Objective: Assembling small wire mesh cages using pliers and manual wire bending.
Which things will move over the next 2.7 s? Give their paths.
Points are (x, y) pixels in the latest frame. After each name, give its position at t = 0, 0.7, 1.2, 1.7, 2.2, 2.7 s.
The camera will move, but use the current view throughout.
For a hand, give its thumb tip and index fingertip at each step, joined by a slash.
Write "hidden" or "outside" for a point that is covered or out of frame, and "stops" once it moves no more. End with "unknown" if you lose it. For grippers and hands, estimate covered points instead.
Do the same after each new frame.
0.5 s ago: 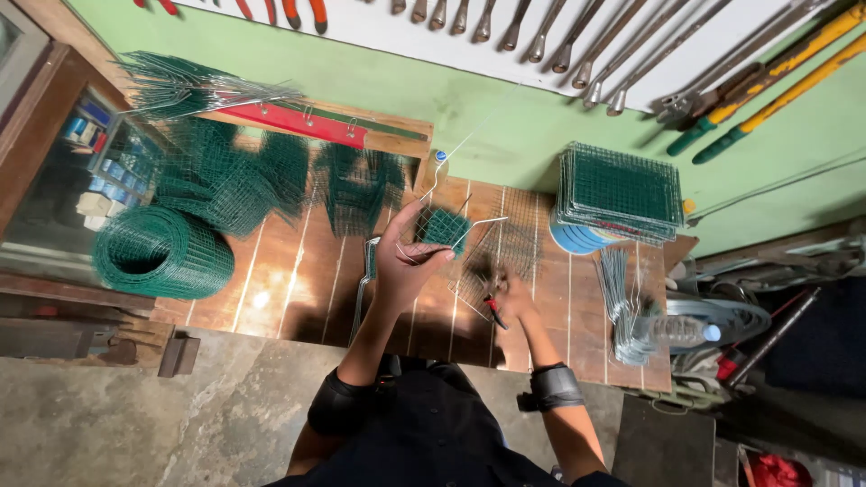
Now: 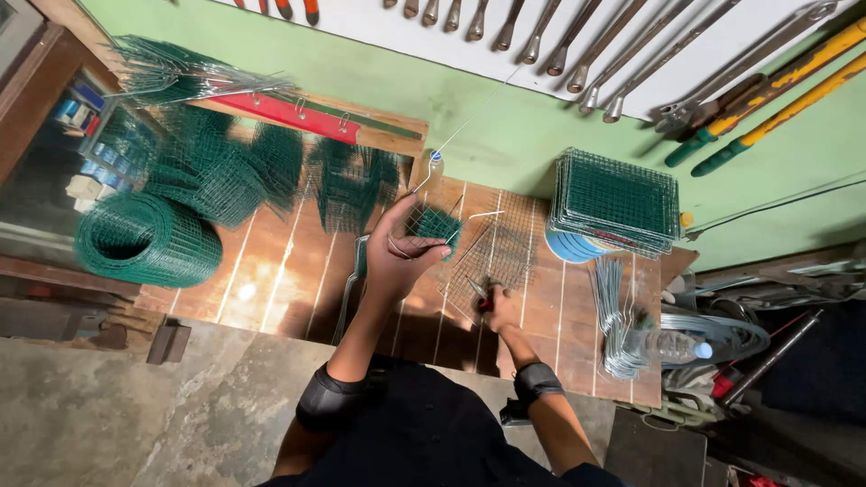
bent wire frame with mesh: (433, 221) (444, 228) (446, 233) (454, 234) (441, 238) (450, 236)
red-handled pliers: (483, 300) (497, 265) (493, 260) (497, 260) (496, 249) (484, 267)
left hand: (444, 251)/(415, 197) (454, 257)/(423, 203) (455, 268)/(430, 210) (453, 272)/(436, 211) (452, 255)/(425, 208) (452, 254)/(447, 237)
right hand: (489, 312)/(491, 285) (496, 267)/(487, 264) (491, 255)/(488, 241) (492, 252)/(491, 240) (492, 252)/(491, 236) (490, 248)/(472, 251)

